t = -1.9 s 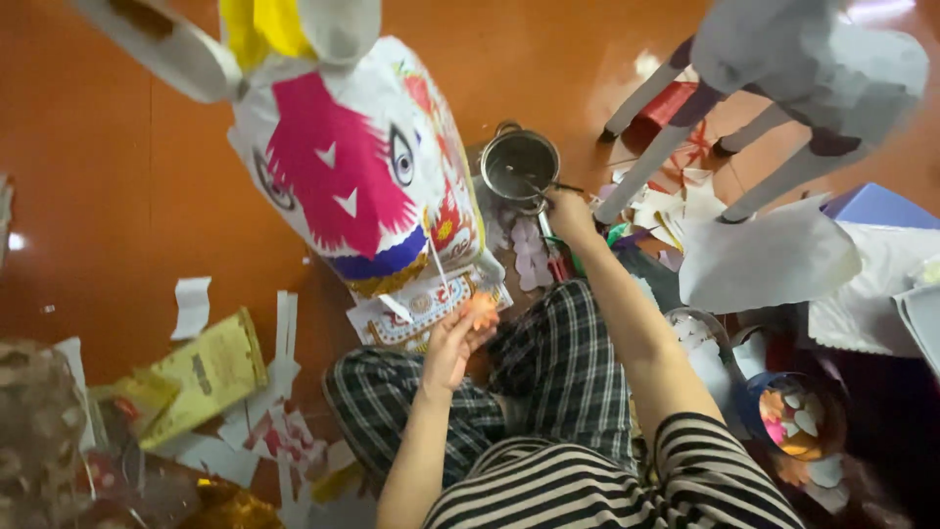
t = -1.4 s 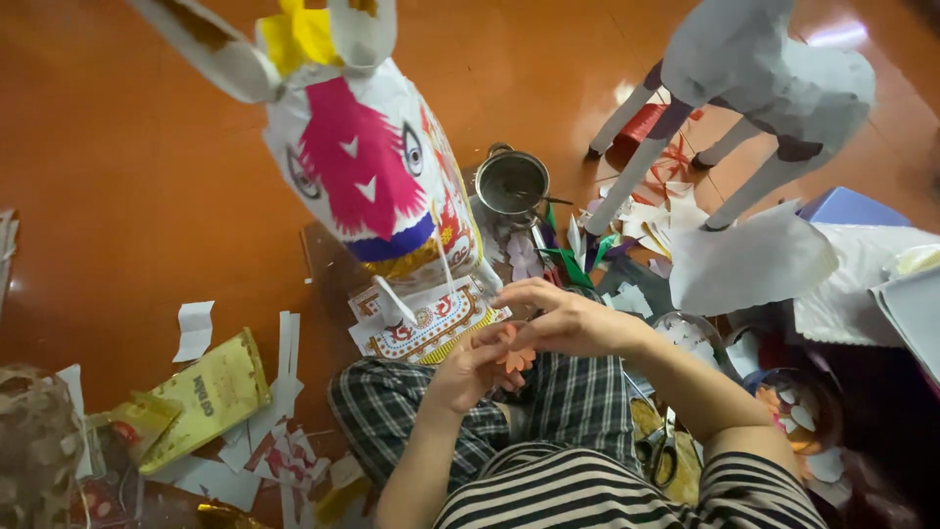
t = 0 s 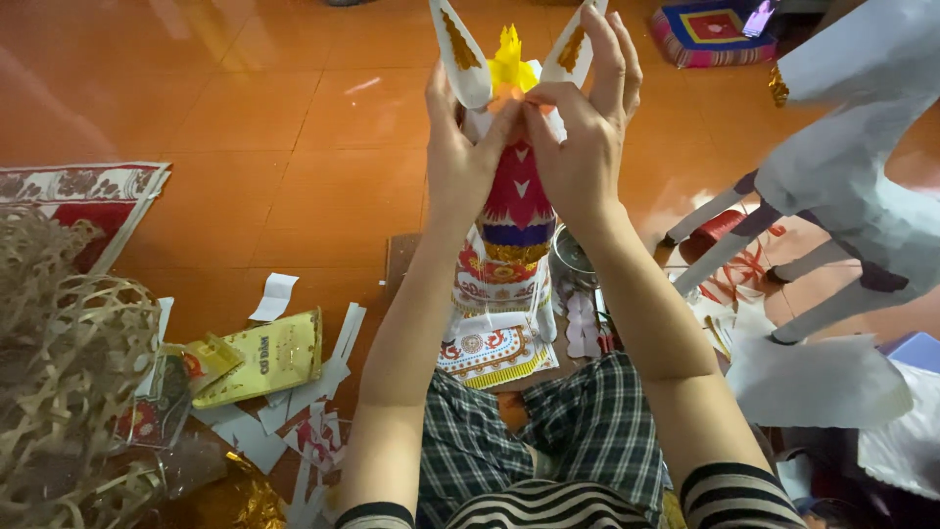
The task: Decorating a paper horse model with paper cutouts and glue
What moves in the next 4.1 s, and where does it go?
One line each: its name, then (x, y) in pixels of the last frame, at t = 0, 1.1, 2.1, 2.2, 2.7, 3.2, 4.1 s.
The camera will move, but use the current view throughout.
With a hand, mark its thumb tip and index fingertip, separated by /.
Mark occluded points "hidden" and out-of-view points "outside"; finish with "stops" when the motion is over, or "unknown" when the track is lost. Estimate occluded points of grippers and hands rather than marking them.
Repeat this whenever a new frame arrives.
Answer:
decorated paper horse with pink face: (510, 206) (510, 206) (510, 206) (510, 206) (510, 206) (469, 245) (581, 113)
orange paper flower: (510, 103) (521, 114) (524, 116) (524, 116) (524, 116) (524, 116) hidden
left hand: (513, 105)/(449, 51) (504, 107)/(443, 52) (487, 249)/(490, 195) (475, 267)/(477, 206) (426, 263)/(415, 235) (467, 334)/(454, 333) (469, 257)/(450, 224)
right hand: (522, 90)/(528, 98) (546, 100)/(602, 31) (558, 254)/(547, 194) (567, 263)/(551, 204) (580, 245)/(567, 231) (541, 341)/(536, 333) (593, 222)/(592, 212)

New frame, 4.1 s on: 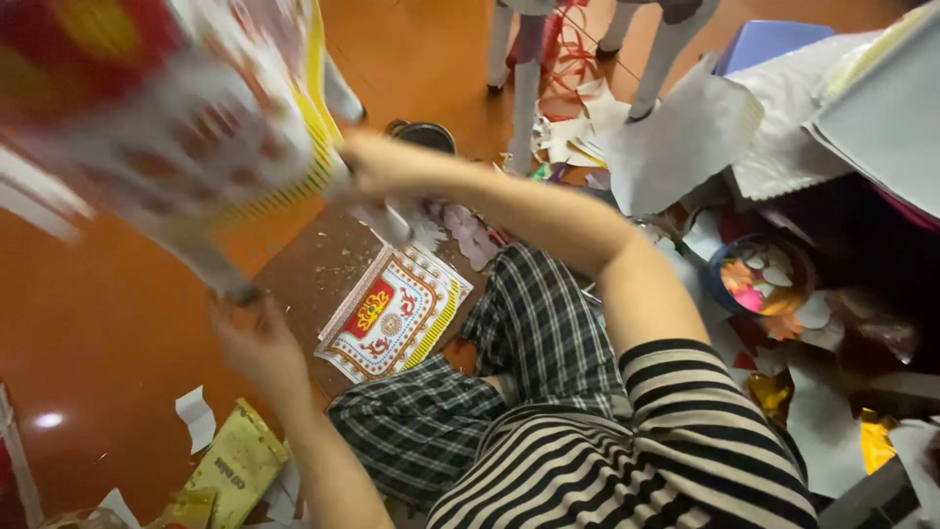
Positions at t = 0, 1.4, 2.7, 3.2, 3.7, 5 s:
decorated paper horse with pink face: (184, 110) outside outside outside outside hidden
plain white paper horse: (587, 37) (587, 37) (587, 37) outside (397, 99) (286, 217)
left hand: (276, 301)/(219, 294) (580, 272)/(571, 275) (583, 273)/(578, 280) (552, 303)/(559, 294) (340, 390)/(339, 389) (360, 356)/(320, 364)
right hand: (334, 198)/(330, 184) outside (750, 3)/(748, 22) (509, 44)/(518, 44) (311, 107)/(330, 78) (446, 228)/(450, 227)

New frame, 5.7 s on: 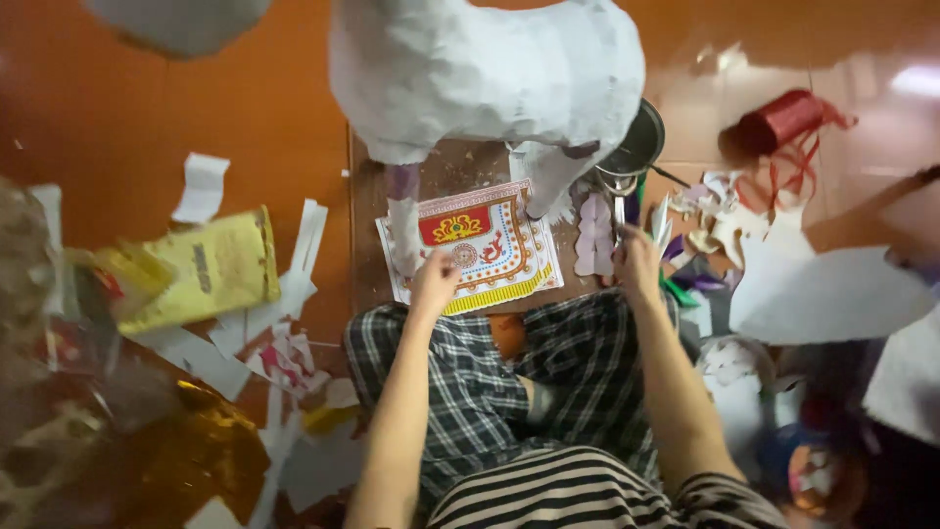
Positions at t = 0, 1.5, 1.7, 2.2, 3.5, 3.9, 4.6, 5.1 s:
plain white paper horse: (477, 73) (443, 84) (441, 79) (432, 65) (441, 76) (464, 67) (464, 63) (474, 65)
thin dark glue stick: (618, 217) (533, 205) (524, 202) (564, 249) (591, 218) (605, 244) (389, 8) (424, 85)
left hand: (461, 266)/(455, 258) (442, 172)/(460, 170) (425, 184)/(445, 180) (430, 175)/(451, 168) (370, 281)/(352, 259) (412, 249)/(382, 220) (407, 244)/(387, 235) (406, 241)/(386, 233)
right hand: (626, 241)/(616, 221) (532, 240)/(537, 220) (527, 238)/(532, 216) (584, 295)/(579, 276) (604, 221)/(593, 211) (628, 238)/(632, 226) (442, 150)/(439, 120) (470, 178)/(451, 165)

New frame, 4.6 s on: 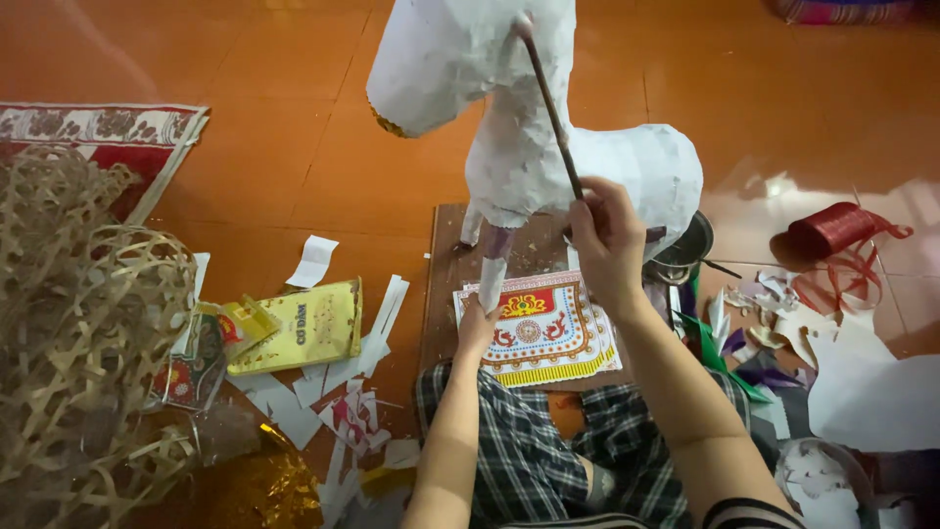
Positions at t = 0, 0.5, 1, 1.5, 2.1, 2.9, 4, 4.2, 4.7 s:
plain white paper horse: (566, 165) (572, 166) (558, 171) (556, 167) (562, 166) (546, 175) (533, 180) (539, 182) (565, 224)
thin dark glue stick: (552, 113) (556, 167) (620, 200) (670, 226) (496, 238) (614, 242) (688, 252) (681, 302) (535, 308)
left hand: (504, 306)/(485, 299) (503, 304)/(484, 297) (501, 311)/(478, 299) (505, 311)/(480, 296) (500, 306)/(483, 297) (500, 308)/(473, 293) (494, 312)/(466, 303) (494, 312)/(466, 305) (498, 303)/(473, 301)
right hand: (574, 205)/(577, 182) (585, 234)/(571, 223) (620, 293)/(619, 283) (641, 278)/(647, 272) (503, 287)/(504, 278) (632, 288)/(634, 275) (701, 292)/(695, 291) (695, 332)/(688, 323) (564, 335)/(553, 324)

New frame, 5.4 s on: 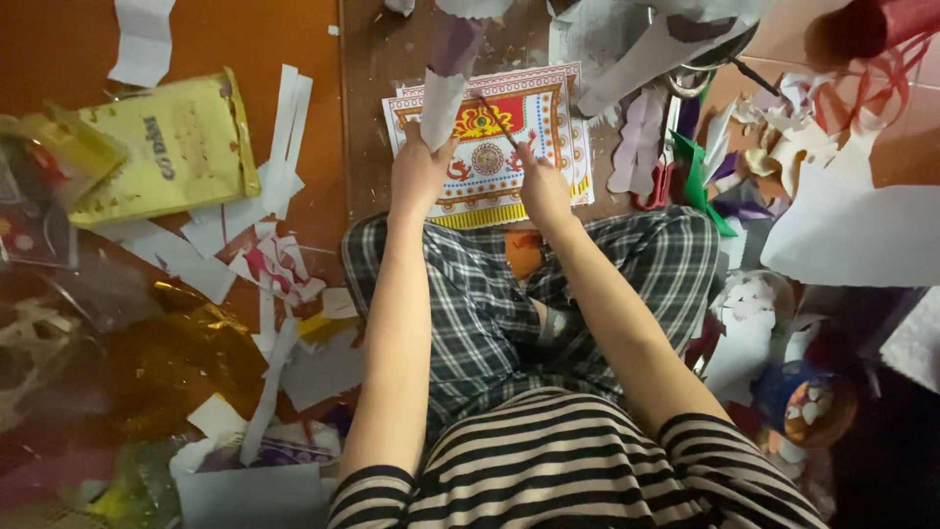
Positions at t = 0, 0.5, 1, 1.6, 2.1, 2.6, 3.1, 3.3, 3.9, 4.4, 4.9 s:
plain white paper horse: (566, 22) outside outside outside outside outside outside outside outside stops
thin dark glue stick: (501, 123) (691, 147) (735, 55) stops
scalloped mauve paper cutout: (637, 141) (637, 141) (637, 141) (632, 119) (634, 109) (648, 110) (660, 140) (685, 138) (525, 210) (506, 186) (496, 117)
left hand: (456, 137)/(426, 133) (458, 136)/(421, 124) (450, 131)/(416, 121) (458, 128)/(421, 119) (466, 128)/(427, 120) (469, 131)/(428, 119) (468, 130)/(426, 118) (464, 139)/(413, 111) (522, 188)/(515, 176) (500, 152)/(490, 124) (484, 110)/(477, 74)
right hand: (532, 180)/(519, 150) (697, 191)/(693, 176) (665, 65)/(661, 54) (613, 138)/(630, 138) (618, 143)/(624, 139) (629, 138)/(630, 141) (667, 134)/(668, 135) (708, 129)/(715, 127) (542, 214)/(541, 183) (530, 192)/(521, 177) (495, 144)/(497, 133)

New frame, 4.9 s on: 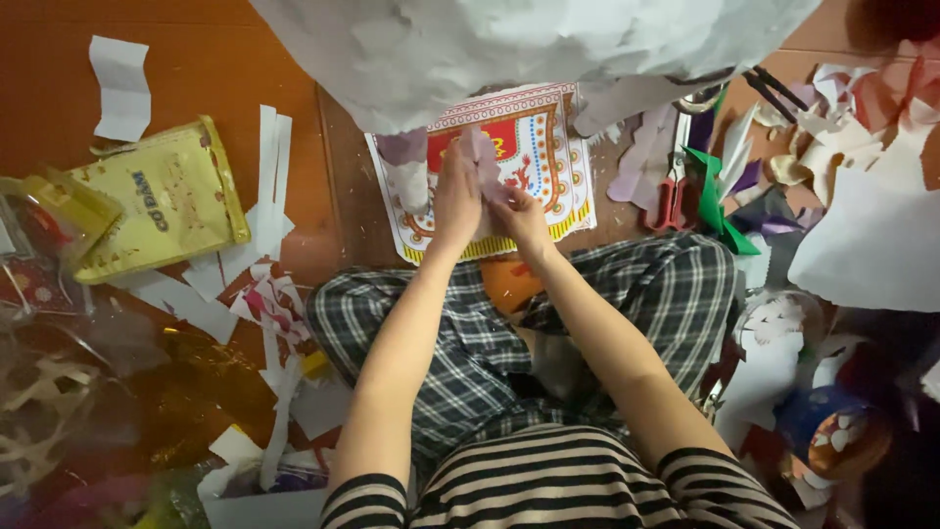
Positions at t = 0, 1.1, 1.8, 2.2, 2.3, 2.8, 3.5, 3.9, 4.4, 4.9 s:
scalloped mauve paper cutout: (486, 173) (496, 186) (507, 220) (528, 269) (543, 283) (648, 268) (649, 131) (650, 115) stops
ornate printed paper saddle sheet: (482, 173) (482, 173) (494, 169) (519, 200) (522, 211) (612, 212) (573, 78) (575, 63) (582, 64) (551, 61)
left hand: (472, 172)/(460, 136) (485, 165)/(483, 123) (489, 216)/(486, 171) (512, 238)/(513, 231) (516, 233)/(513, 223) (472, 209)/(469, 200) (431, 90)/(415, 106) (418, 83)/(396, 98) (439, 66)/(453, 51) outside
right hand: (488, 201)/(490, 187) (513, 187)/(516, 171) (532, 223)/(527, 210) (573, 281)/(575, 269) (615, 290)/(605, 281) (839, 196)/(849, 182) outside/(819, 2) outside outside outside/(851, 0)

